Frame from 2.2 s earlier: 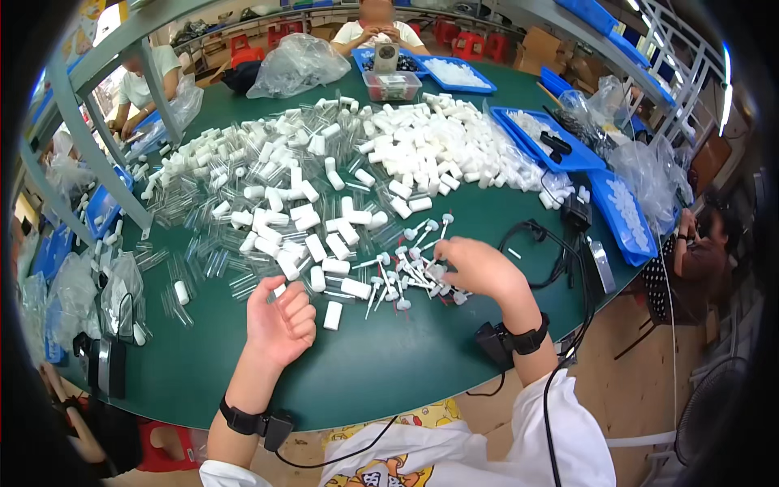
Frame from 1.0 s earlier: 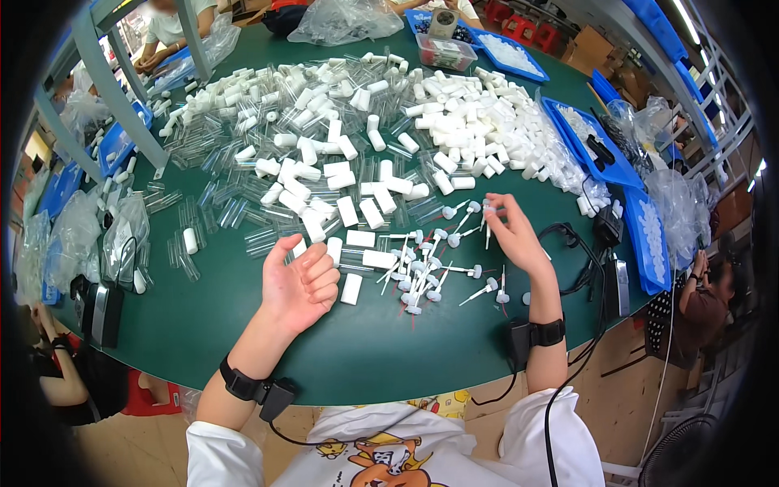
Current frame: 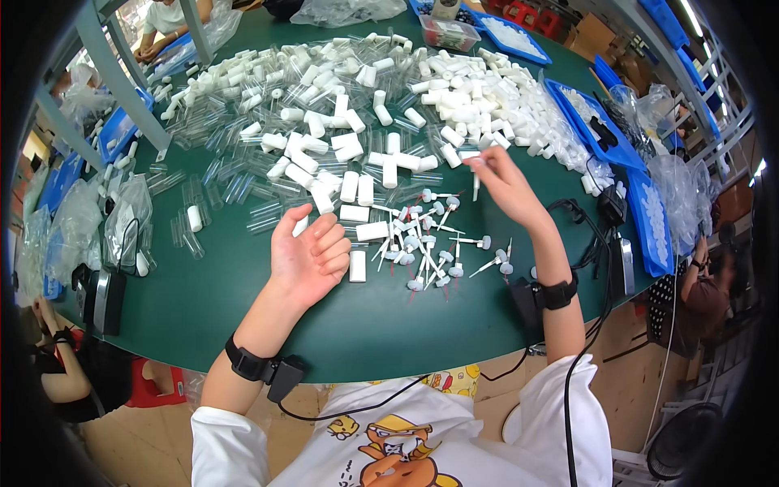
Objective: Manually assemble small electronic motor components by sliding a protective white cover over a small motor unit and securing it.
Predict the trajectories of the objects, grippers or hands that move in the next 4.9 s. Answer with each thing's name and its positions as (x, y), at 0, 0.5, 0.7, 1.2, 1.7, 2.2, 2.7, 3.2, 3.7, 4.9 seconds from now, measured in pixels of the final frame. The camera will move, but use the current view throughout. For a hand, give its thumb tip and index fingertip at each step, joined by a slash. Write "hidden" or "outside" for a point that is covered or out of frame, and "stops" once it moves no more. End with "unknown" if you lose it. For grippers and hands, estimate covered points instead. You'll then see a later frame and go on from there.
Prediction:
white stem with grey cap and red wire: (476, 179) (470, 177) (451, 216) (418, 238) (414, 242) (390, 246) (412, 232) (391, 248) (385, 248) (375, 250)
white foam sleeve: (469, 156) (433, 172) (410, 183) (366, 227) (356, 231) (347, 227) (358, 226) (366, 241) (373, 241) (383, 254)
left hand: (309, 204)/(311, 238) (306, 198)/(314, 227) (325, 204)/(350, 216) (355, 219)/(371, 218) (341, 224)/(363, 218) (337, 210)/(355, 197) (350, 216)/(371, 199) (367, 240)/(374, 226) (364, 239)/(379, 228) (371, 248)/(396, 236)
right hand: (476, 163)/(478, 165) (466, 163)/(475, 159) (448, 201)/(443, 191) (416, 222)/(405, 217) (418, 226)/(391, 216) (398, 239)/(372, 228) (411, 218)/(392, 204) (401, 243)/(379, 221) (391, 247)/(377, 221) (399, 233)/(389, 225)

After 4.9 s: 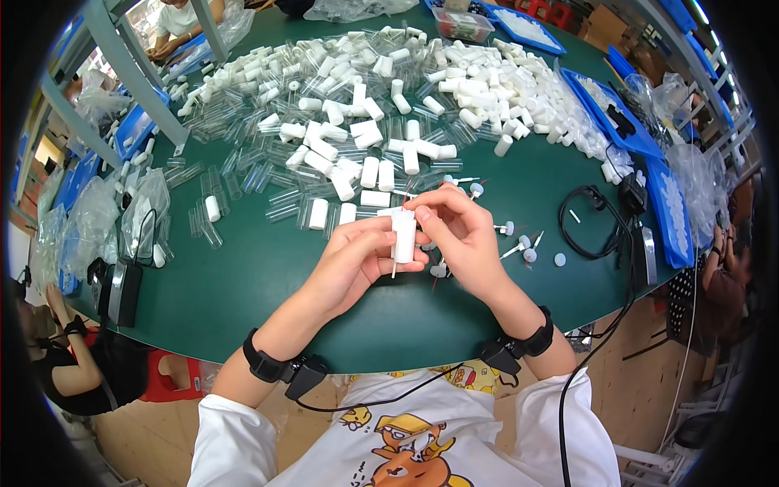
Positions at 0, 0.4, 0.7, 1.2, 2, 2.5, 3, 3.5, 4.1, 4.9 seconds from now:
white stem with grey cap and red wire: (397, 233) (399, 237) (400, 231) (402, 234) (519, 158) (480, 164) (474, 171) (480, 169) (470, 183) (455, 202)
white foam sleeve: (404, 239) (401, 246) (402, 240) (404, 241) (514, 162) (477, 166) (471, 175) (477, 171) (467, 189) (453, 208)
left hand: (393, 230)/(417, 219) (397, 246)/(408, 226) (394, 238)/(393, 229) (393, 235)/(390, 230) (377, 230)/(400, 229) (365, 219)/(393, 225) (350, 203)/(382, 216) (345, 200)/(376, 213) (347, 195)/(388, 205) (384, 232)/(420, 230)
right hand: (420, 215)/(410, 207) (418, 218)/(402, 212) (418, 218)/(397, 213) (416, 220)/(399, 216) (525, 143)/(511, 144) (486, 149)/(477, 153) (478, 155)/(466, 159) (488, 152)/(474, 156) (476, 169)/(450, 177) (448, 201)/(438, 202)

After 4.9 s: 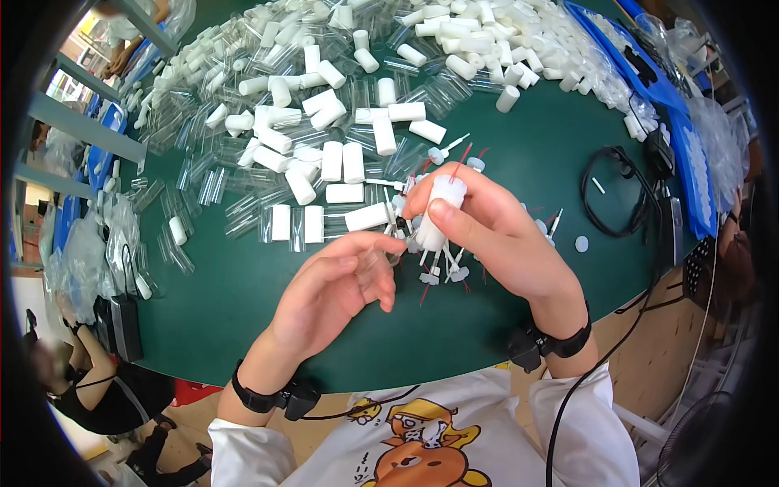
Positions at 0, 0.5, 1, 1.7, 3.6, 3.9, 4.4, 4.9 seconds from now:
white stem with grey cap and red wire: (443, 207) (441, 222) (427, 238) (419, 243) (374, 266) stops
white foam sleeve: (439, 217) (430, 233) (414, 243) (406, 251) (372, 280) stops
clear plastic tube: (380, 258) (374, 268) (371, 274) (380, 269) (369, 293) stops
left hand: (349, 258)/(400, 242) (346, 256)/(399, 242) (350, 253)/(396, 245) (369, 256)/(394, 257) (349, 249)/(395, 301) (355, 246)/(393, 299) (352, 240)/(405, 276) (363, 254)/(403, 268)
right hand: (432, 210)/(419, 207) (428, 245)/(415, 206) (413, 269)/(402, 234) (394, 265)/(387, 237) (401, 257)/(379, 240) (402, 253)/(384, 242) (395, 252)/(380, 233) (398, 255)/(388, 240)

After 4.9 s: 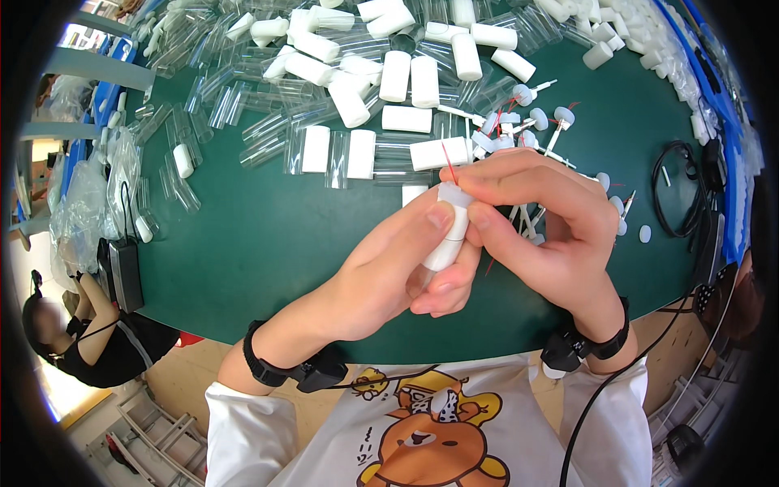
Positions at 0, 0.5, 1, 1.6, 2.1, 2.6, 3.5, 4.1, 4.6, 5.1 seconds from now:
white stem with grey cap and red wire: (450, 215) (449, 245) (442, 227) (426, 230) (415, 228) (486, 360) (472, 252) (488, 270) (434, 248) (434, 248)
white foam sleeve: (446, 240) (442, 261) (435, 243) (423, 246) (415, 244) (471, 359) (469, 268) (481, 273) (427, 254) (427, 254)
clear plastic tube: (437, 257) (439, 268) (432, 250) (423, 249) (415, 247) (469, 358) (469, 272) (480, 275) (424, 256) (424, 256)
white stem with grey cap and red wire: hidden hidden hidden hidden hidden (500, 180) (503, 177) (517, 138) (522, 139) (517, 147)
left hand: (440, 204)/(487, 230) (435, 198)/(489, 253) (431, 174)/(483, 205) (419, 179)/(439, 226) (413, 178)/(422, 226) (454, 420)/(523, 373) (421, 308)/(498, 217) (461, 279)/(489, 258) (455, 267)/(468, 255) (413, 188)/(434, 151)
right hand: (480, 211)/(476, 189) (483, 244)/(482, 227) (517, 186)/(479, 175) (551, 151)/(528, 165) (551, 152)/(525, 169) (587, 125)/(556, 143) (518, 185)/(528, 172) (527, 140)/(536, 131) (528, 135)/(538, 124) (528, 136)/(529, 120)

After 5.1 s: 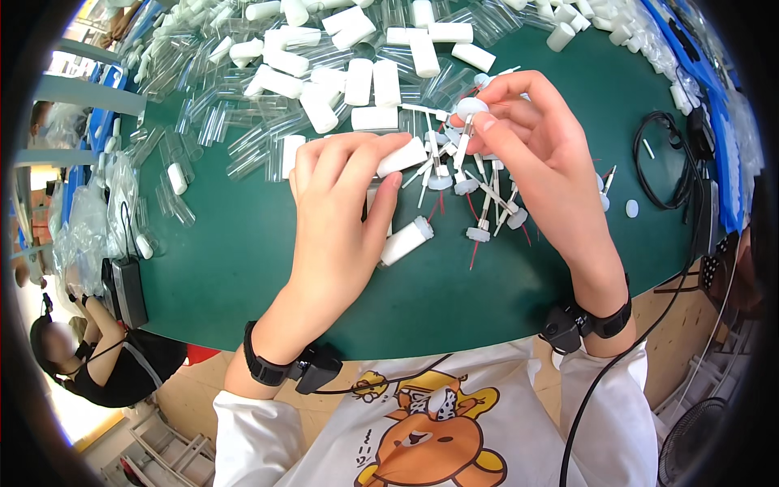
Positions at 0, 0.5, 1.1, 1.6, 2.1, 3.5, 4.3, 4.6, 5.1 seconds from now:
white stem with grey cap and red wire: (466, 128) (448, 134) (442, 156) (443, 168) (433, 199) (429, 183) (422, 188) (419, 183) (444, 144)
white foam sleeve: (400, 156) (379, 162) (372, 161) (381, 172) (411, 194) (420, 210) (420, 210) (413, 207) (431, 159)
left hand: (385, 184)/(398, 147) (389, 183)/(376, 124) (394, 186)/(375, 121) (378, 174)/(390, 126) (416, 204)/(412, 153) (423, 219)/(422, 168) (408, 224)/(399, 189) (427, 228)/(402, 182) (374, 172)/(384, 150)
right hand: (483, 119)/(484, 104) (477, 129)/(469, 92) (465, 149)/(456, 108) (464, 155)/(457, 129) (448, 197)/(446, 162) (434, 193)/(439, 162) (450, 192)/(449, 173) (446, 194)/(434, 145) (458, 160)/(440, 133)

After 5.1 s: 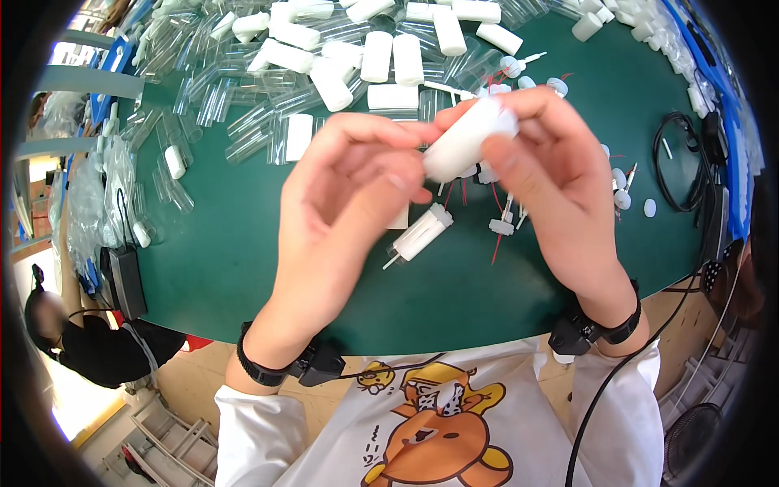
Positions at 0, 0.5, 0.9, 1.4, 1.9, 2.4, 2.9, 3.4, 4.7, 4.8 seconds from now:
white stem with grey cap and red wire: (486, 128) (468, 141) (483, 125) (495, 132) (523, 106) (504, 130) (513, 161) (497, 191) (437, 184) (437, 190)
white foam sleeve: (464, 144) (461, 159) (469, 135) (478, 138) (503, 113) (482, 137) (490, 171) (474, 212) (433, 217) (431, 221)
clear plastic tube: hidden (398, 168) (399, 171) (405, 160) (411, 160) (406, 169) (422, 200) (447, 236) (425, 236) (426, 238)
left hand: (400, 156)/(408, 131) (417, 191)/(404, 135) (420, 195)/(403, 133) (437, 183)/(432, 126) (436, 182)/(433, 122) (437, 184)/(437, 125) (456, 229)/(457, 159) (466, 245)/(509, 206) (419, 183)/(470, 185) (424, 175)/(472, 184)
right hand: (494, 147)/(473, 116) (487, 138)/(463, 132) (495, 133)/(473, 105) (480, 161)/(474, 104) (513, 120)/(493, 80) (493, 154)/(480, 103) (483, 204)/(488, 142) (480, 255)/(460, 181) (480, 193)/(477, 184) (482, 197)/(477, 192)

